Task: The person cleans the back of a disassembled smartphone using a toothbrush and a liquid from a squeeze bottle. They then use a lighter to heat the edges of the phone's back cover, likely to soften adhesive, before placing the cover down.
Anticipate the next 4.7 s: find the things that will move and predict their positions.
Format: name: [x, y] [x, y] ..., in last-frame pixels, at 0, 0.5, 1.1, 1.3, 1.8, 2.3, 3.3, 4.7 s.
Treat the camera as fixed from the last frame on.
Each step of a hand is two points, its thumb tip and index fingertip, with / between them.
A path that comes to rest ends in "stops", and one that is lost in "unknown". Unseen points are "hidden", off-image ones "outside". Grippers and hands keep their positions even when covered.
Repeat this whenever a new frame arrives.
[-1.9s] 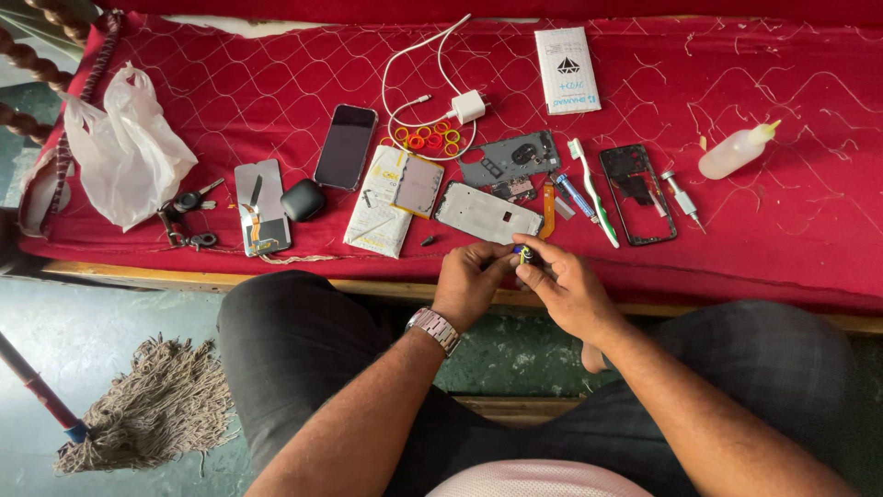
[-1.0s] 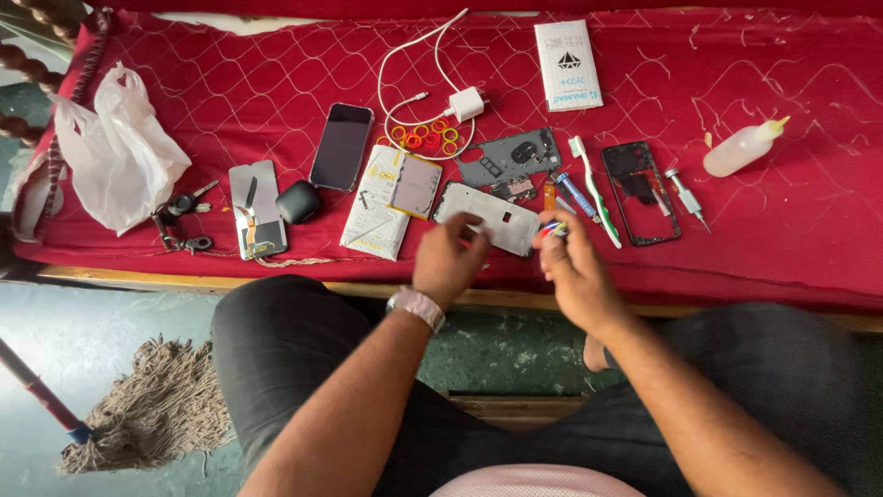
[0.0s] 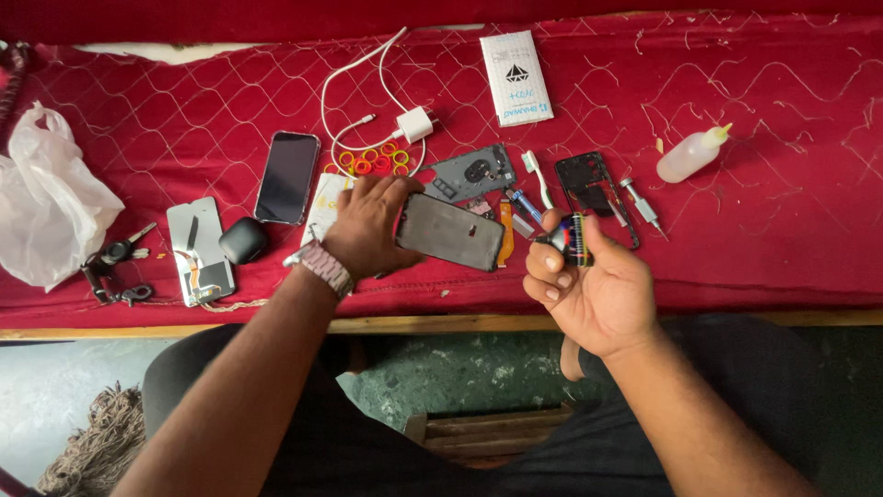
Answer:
small blue glue tube with black nozzle: [571, 240] [550, 147] [500, 164] [495, 170] [506, 161] [486, 185] stops
silver phone chassis with black rim: [450, 232] [447, 218] [467, 223] [470, 230] [448, 232] [464, 253] stops
left hand: [418, 263]/[419, 186] [408, 199]/[452, 126] [443, 223]/[475, 168] [444, 223]/[474, 171] [396, 160]/[472, 167] [421, 193]/[472, 195] [427, 202]/[466, 196] [425, 203]/[469, 197]
right hand: [594, 214]/[551, 224] [584, 127]/[527, 131] [513, 159]/[486, 155] [503, 165]/[478, 162] [525, 154]/[489, 146] [488, 184]/[471, 182] [485, 188]/[470, 185] [489, 184]/[476, 181]

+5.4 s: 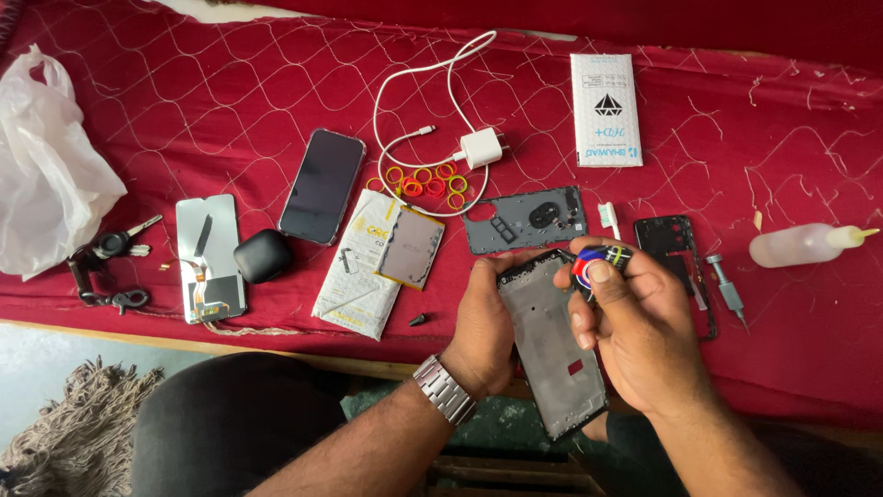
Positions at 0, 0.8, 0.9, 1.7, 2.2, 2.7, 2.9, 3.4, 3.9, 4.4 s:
small blue glue tube with black nozzle: [595, 266] [616, 258] [646, 250] [683, 222] [662, 240] [640, 249] [630, 255] [626, 255] stops
silver phone chassis with black rim: [552, 347] [541, 325] [543, 292] [565, 343] [564, 326] [550, 322] stops
left hand: [499, 258]/[550, 258] [472, 232]/[537, 240] [458, 219]/[503, 219] [553, 273]/[617, 298] [545, 254]/[614, 276] [531, 250]/[603, 272] stops
right hand: [599, 265]/[576, 248] [629, 252]/[596, 236] [663, 243]/[633, 220] [685, 224]/[663, 196] [653, 250]/[641, 217] [630, 262]/[624, 231] [614, 265]/[626, 233] [609, 263]/[624, 232] stops

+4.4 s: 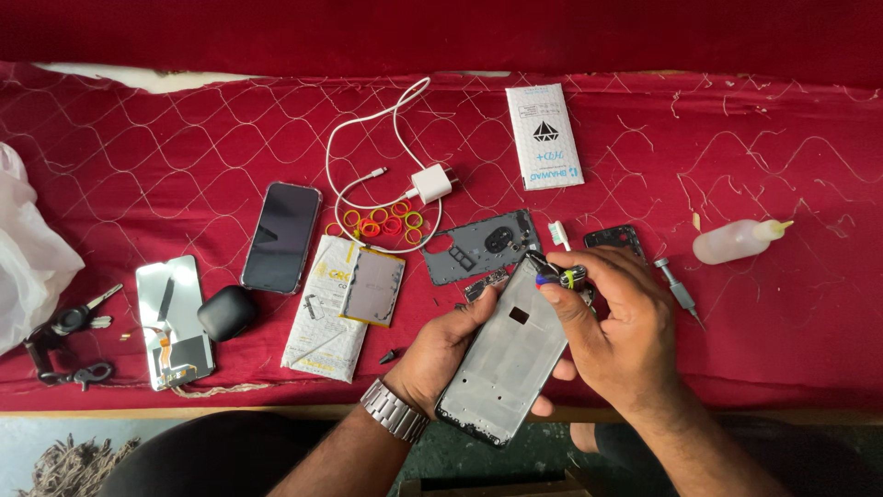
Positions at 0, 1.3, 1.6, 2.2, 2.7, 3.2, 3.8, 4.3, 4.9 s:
small blue glue tube with black nozzle: [560, 277] [553, 286] [553, 286] [550, 287] [542, 293] [538, 298] [531, 308] [522, 314] [514, 324]
left hand: [486, 282]/[553, 296] [488, 283]/[551, 298] [486, 286]/[546, 296] [485, 285]/[541, 291] [481, 292]/[531, 287] [481, 296]/[531, 289] [477, 293]/[523, 283] [459, 284]/[519, 275] [456, 282]/[518, 276]
right hand: [544, 286]/[557, 258] [537, 296]/[548, 268] [539, 297]/[550, 266] [534, 302]/[544, 269] [527, 309]/[537, 275] [523, 312]/[532, 280] [514, 325]/[522, 293] [506, 333]/[514, 299] [498, 343]/[504, 307]

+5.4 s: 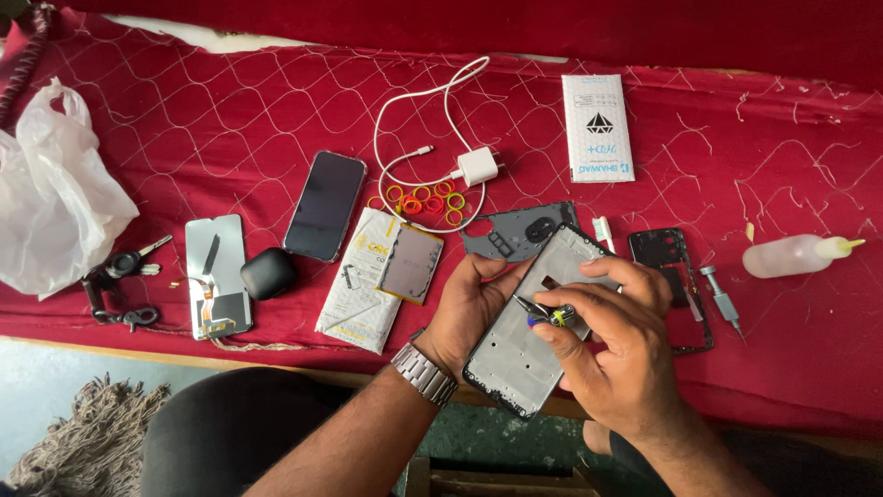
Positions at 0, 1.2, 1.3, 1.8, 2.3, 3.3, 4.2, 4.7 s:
small blue glue tube with black nozzle: [550, 316] [527, 336] [523, 338] [513, 348] [505, 356] [520, 360] [595, 276] [593, 278]
silver phone chassis with black rim: [542, 322] [541, 316] [541, 317] [540, 313] [538, 312] [532, 300] [569, 324] [571, 330]
left hand: [497, 259]/[559, 260] [490, 251]/[556, 255] [490, 250]/[559, 254] [486, 248]/[554, 251] [485, 248]/[551, 253] [488, 243]/[549, 250] [527, 348]/[566, 245] [528, 350]/[577, 250]
right hand: [533, 332]/[539, 299] [511, 351]/[513, 320] [510, 354]/[513, 324] [498, 363]/[503, 333] [491, 373]/[493, 340] [512, 377]/[511, 343] [584, 285]/[588, 256] [580, 284]/[588, 259]

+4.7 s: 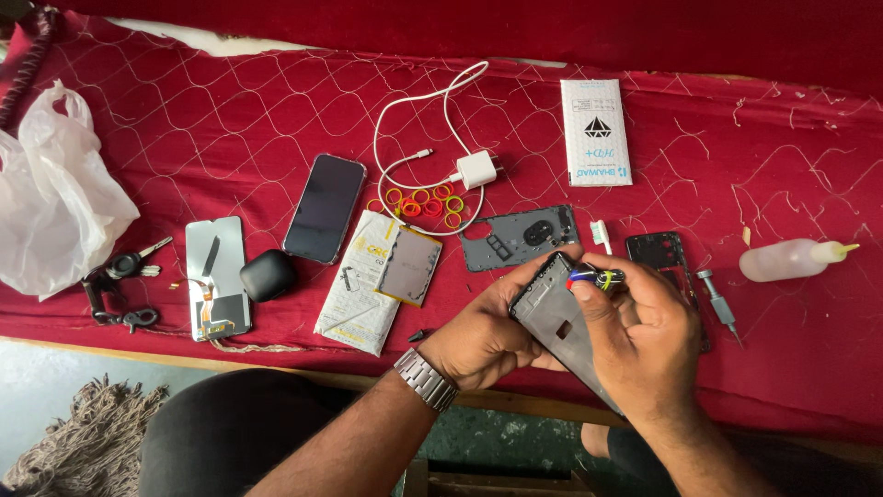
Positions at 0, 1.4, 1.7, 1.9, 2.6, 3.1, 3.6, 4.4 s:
small blue glue tube with black nozzle: [592, 279] [581, 291] [574, 295] [572, 296] [560, 308] [550, 317] [591, 294] [648, 239]
silver phone chassis with black rim: [570, 331] [568, 331] [567, 329] [566, 329] [565, 327] [564, 324] [559, 295] [590, 382]
left hand: [527, 351]/[577, 251] [526, 350]/[573, 253] [524, 350]/[570, 255] [520, 352]/[573, 253] [526, 350]/[573, 247] [523, 349]/[572, 248] [520, 334]/[545, 227] [513, 258]/[602, 299]
right hand: [579, 285]/[588, 261] [567, 297]/[577, 272] [561, 302]/[570, 275] [558, 305]/[568, 276] [547, 318]/[553, 286] [535, 329]/[541, 297] [585, 302]/[587, 271] [650, 243]/[644, 215]

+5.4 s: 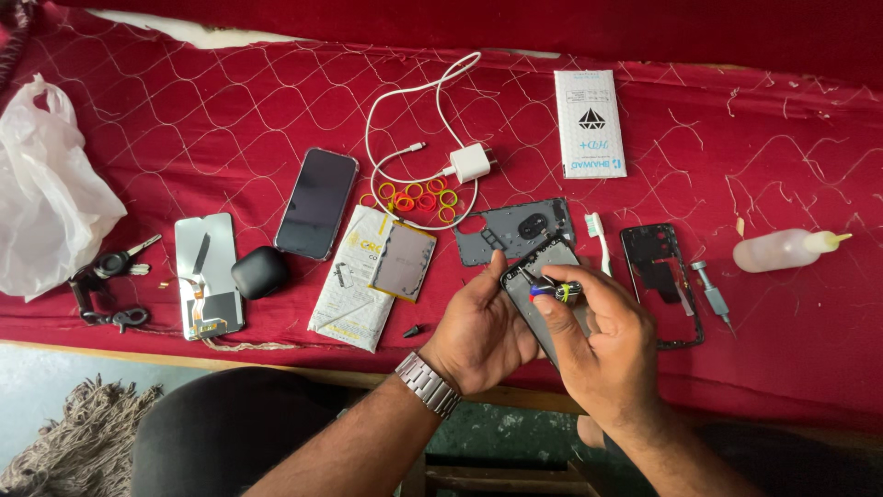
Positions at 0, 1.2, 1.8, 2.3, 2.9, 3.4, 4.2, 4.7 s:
small blue glue tube with black nozzle: [553, 291] [540, 302] [551, 296] [557, 291] [645, 245] [532, 329] [503, 340] [505, 338]
silver phone chassis with black rim: [563, 318] [565, 318] [563, 321] [564, 320] [522, 314] [534, 302] [553, 303] [553, 303]
left hand: [495, 252]/[562, 268] [497, 253]/[562, 274] [498, 253]/[557, 279] [497, 252]/[557, 283] [504, 247]/[567, 262] [507, 253]/[542, 256] [516, 272]/[553, 269] [517, 270]/[553, 268]
right hand: [541, 298]/[548, 270] [527, 312]/[537, 278] [537, 303]/[545, 275] [544, 298]/[552, 271] [632, 249]/[630, 224] [515, 339]/[524, 306] [491, 352]/[497, 319] [489, 350]/[494, 319]

